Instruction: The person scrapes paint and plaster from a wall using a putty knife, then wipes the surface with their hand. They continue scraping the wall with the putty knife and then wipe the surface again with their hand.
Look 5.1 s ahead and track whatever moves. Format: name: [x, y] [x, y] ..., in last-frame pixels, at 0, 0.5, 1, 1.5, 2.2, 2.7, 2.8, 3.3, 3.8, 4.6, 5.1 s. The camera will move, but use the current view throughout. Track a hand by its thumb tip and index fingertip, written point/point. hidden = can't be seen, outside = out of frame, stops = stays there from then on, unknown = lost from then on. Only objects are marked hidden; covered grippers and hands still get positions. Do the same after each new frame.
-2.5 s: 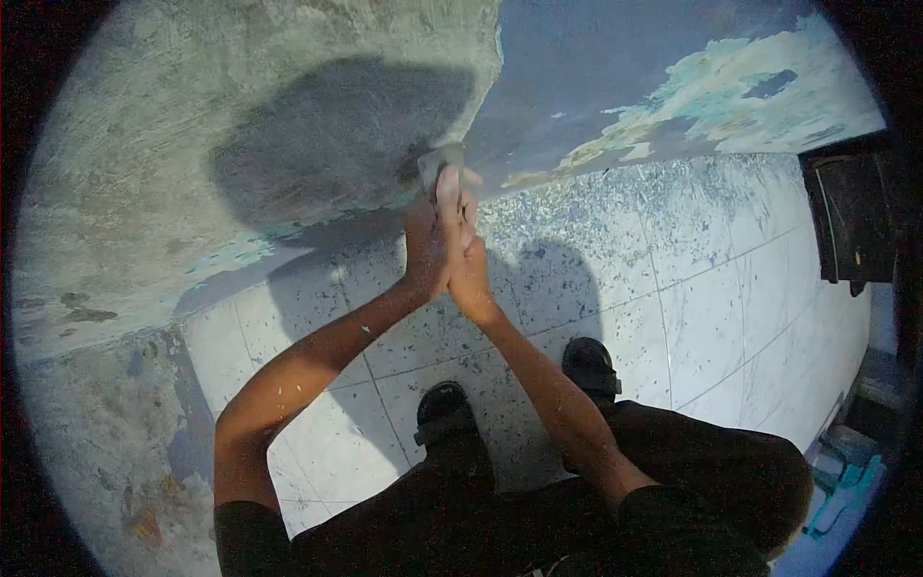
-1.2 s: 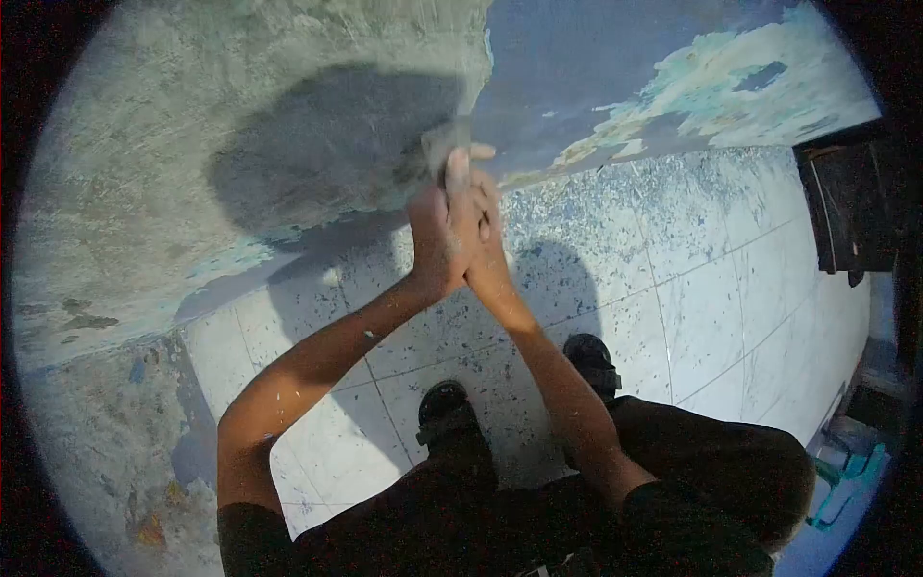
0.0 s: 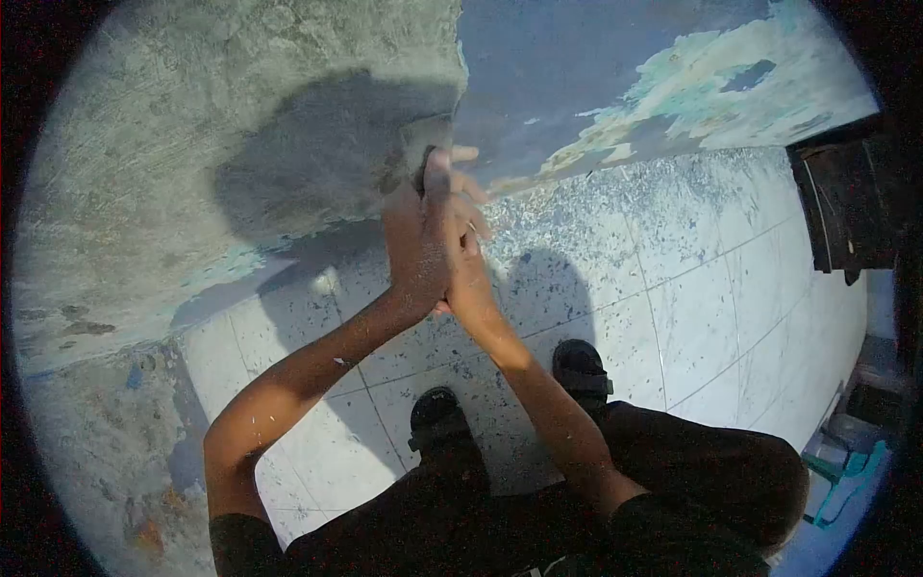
metal putty knife with black handle: [427, 153] [429, 149] [430, 149] [438, 138] [431, 140] [424, 163] [420, 174] [420, 173] [427, 174] [416, 177] [422, 170]
left hand: [456, 161]/[473, 164] [454, 164]/[473, 157] [437, 155]/[471, 167] [457, 140]/[480, 155] [459, 136]/[486, 147] [451, 180]/[460, 182] [451, 180]/[462, 184] [436, 174]/[466, 184] [449, 176]/[469, 184] [438, 177]/[461, 194] [449, 164]/[472, 183]
right hand: [428, 238]/[432, 211] [434, 225]/[432, 211] [418, 230]/[448, 200] [428, 233]/[437, 214] [426, 230]/[431, 203] [424, 246]/[418, 219] [428, 239]/[418, 219] [415, 250]/[427, 205] [427, 237]/[436, 204] [420, 253]/[432, 216] [419, 246]/[443, 198]

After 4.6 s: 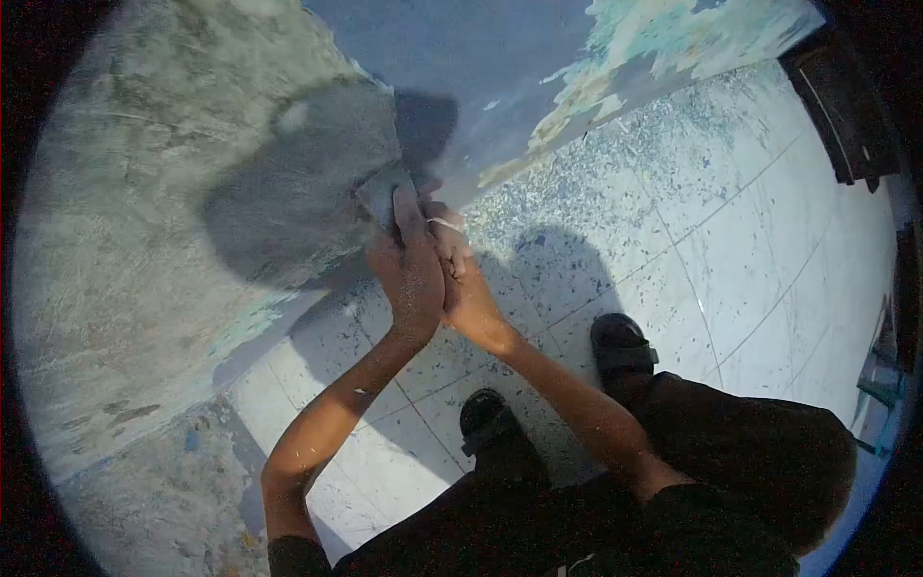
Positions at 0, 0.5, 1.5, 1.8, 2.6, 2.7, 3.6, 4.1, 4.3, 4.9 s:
metal putty knife with black handle: [389, 199] [389, 194] [389, 193] [384, 166] [390, 172] [394, 192] [392, 195] [395, 202] [387, 172] [393, 167]
left hand: [406, 197]/[439, 204] [405, 185]/[443, 193] [403, 194]/[436, 204] [413, 173]/[446, 182] [412, 179]/[447, 184] [407, 194]/[434, 196] [405, 191]/[443, 192] [410, 197]/[441, 198] [404, 177]/[439, 180] [403, 181]/[438, 190]
right hand: [417, 273]/[421, 232] [412, 268]/[426, 211] [412, 279]/[416, 248] [436, 250]/[424, 207] [421, 263]/[417, 231] [421, 263]/[418, 237] [427, 247]/[417, 225] [409, 261]/[414, 220] [417, 233]/[421, 203] [439, 249]/[441, 292]

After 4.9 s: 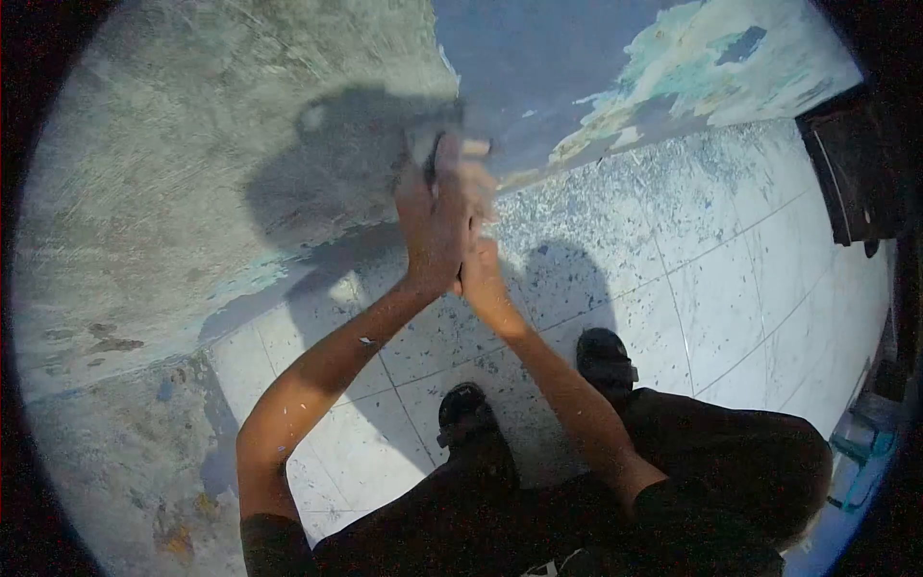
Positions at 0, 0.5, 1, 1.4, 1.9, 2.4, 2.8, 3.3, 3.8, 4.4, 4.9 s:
metal putty knife with black handle: [434, 149] [438, 155] [431, 142] [437, 136] [547, 201] [459, 245] [438, 231] [435, 232] [440, 230] [426, 213] [430, 188]
left hand: [446, 159]/[471, 176] [462, 149]/[484, 159] [458, 141]/[483, 149] [460, 127]/[491, 142] [480, 224]/[442, 164] [454, 324]/[451, 318] [427, 312]/[427, 304] [441, 326]/[447, 314] [433, 320]/[436, 306] [403, 212]/[419, 213] [428, 190]/[439, 192]
right hand: [459, 231]/[452, 273] [465, 230]/[457, 278] [472, 221]/[464, 276] [474, 224]/[467, 281] [553, 231]/[508, 257] [444, 275]/[448, 291] [431, 268]/[430, 270] [430, 259]/[434, 270] [434, 261]/[438, 268] [435, 265]/[428, 273] [437, 261]/[437, 272]

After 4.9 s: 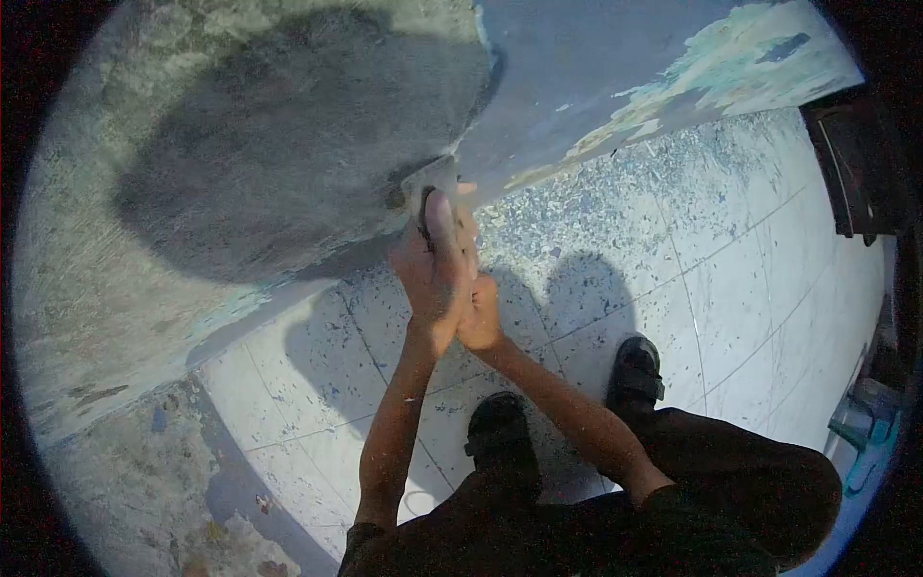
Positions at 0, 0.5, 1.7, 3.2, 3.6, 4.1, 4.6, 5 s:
metal putty knife with black handle: [434, 196] [433, 193] [442, 187] [457, 184] [459, 177] [455, 178] [455, 174] [462, 166]
left hand: [436, 205]/[447, 203] [441, 203]/[451, 198] [452, 197]/[481, 207] [468, 184]/[509, 192] [477, 176]/[518, 177] [469, 180]/[514, 179] [470, 173]/[514, 178] [464, 148]/[525, 167]
right hand: [445, 281]/[444, 291] [451, 277]/[444, 276] [461, 283]/[455, 318] [482, 276]/[485, 284] [494, 260]/[491, 273] [494, 258]/[489, 272] [489, 263]/[480, 277] [499, 243]/[496, 256]

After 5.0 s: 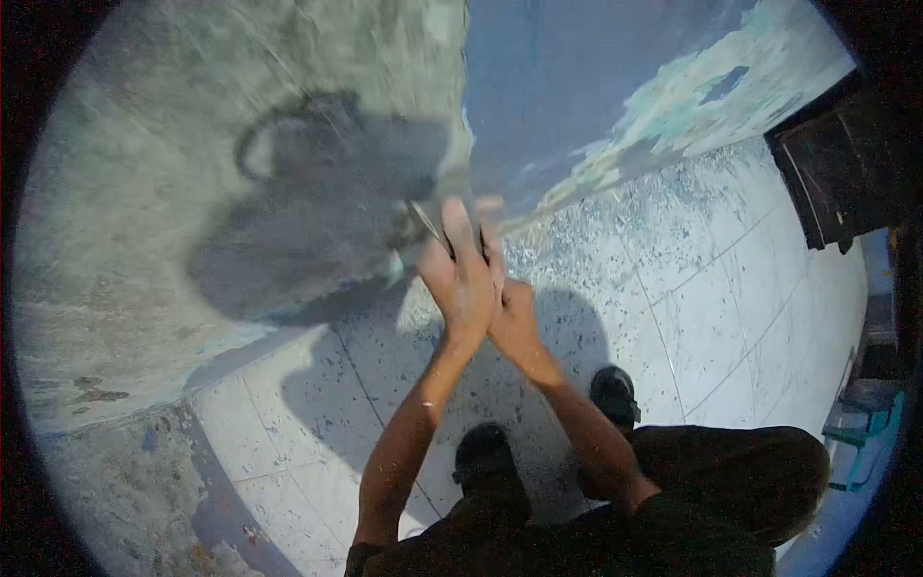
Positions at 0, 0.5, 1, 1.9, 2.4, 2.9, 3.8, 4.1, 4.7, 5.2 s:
metal putty knife with black handle: [450, 216] [447, 224] [448, 227] [441, 205] [454, 190] [457, 183] [409, 269] [417, 251] [424, 249] [423, 245]
left hand: [452, 202]/[497, 215] [461, 219]/[496, 224] [459, 222]/[494, 231] [455, 215]/[494, 222] [466, 191]/[502, 206] [468, 183]/[511, 202] [406, 274]/[420, 277] [423, 256]/[425, 263] [428, 252]/[442, 260] [428, 249]/[444, 257]
right hand: [479, 280]/[477, 292] [482, 286]/[479, 309] [476, 289]/[471, 306] [475, 287]/[469, 308] [477, 275]/[467, 307] [479, 274]/[476, 294] [421, 341]/[416, 346] [413, 326]/[413, 303] [426, 319]/[421, 323] [432, 315]/[429, 319]

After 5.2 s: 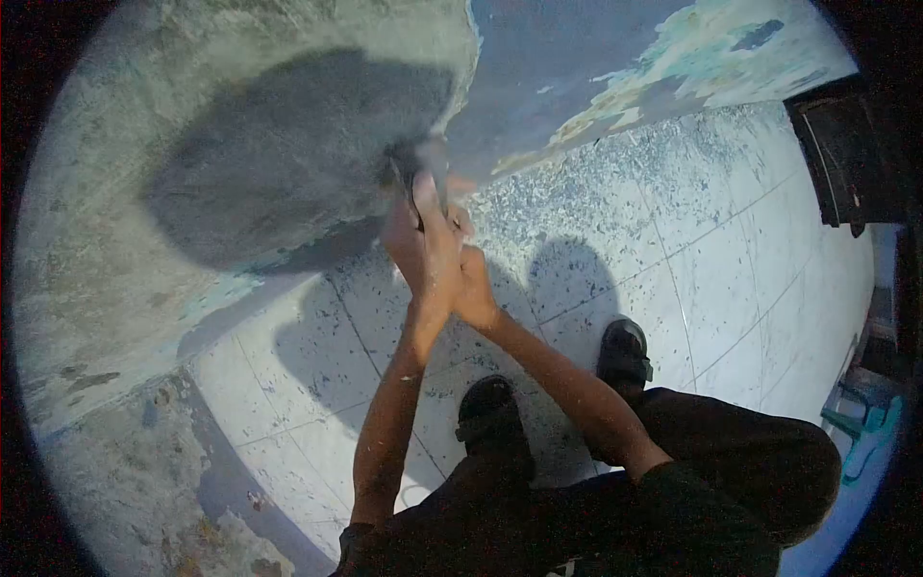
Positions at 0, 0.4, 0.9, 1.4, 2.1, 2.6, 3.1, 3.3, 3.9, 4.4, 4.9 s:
metal putty knife with black handle: [421, 179] [418, 183] [424, 181] [447, 171] [434, 178] [465, 159] [433, 145] [423, 175] [436, 155] [434, 181] [433, 181]
left hand: [425, 180]/[445, 191] [424, 185]/[443, 200] [432, 184]/[450, 198] [454, 170]/[463, 156] [435, 178]/[458, 178] [463, 160]/[488, 161] [447, 150]/[454, 144] [426, 175]/[456, 179] [434, 155]/[465, 168] [432, 172]/[460, 185] [433, 177]/[462, 189]
right hand: [432, 258]/[429, 263] [430, 268]/[426, 276] [429, 273]/[428, 276] [454, 253]/[455, 254] [454, 257]/[451, 257] [475, 228]/[472, 221] [457, 243]/[457, 243] [455, 254]/[456, 252] [451, 251]/[450, 243] [454, 262]/[454, 264] [454, 261]/[456, 264]

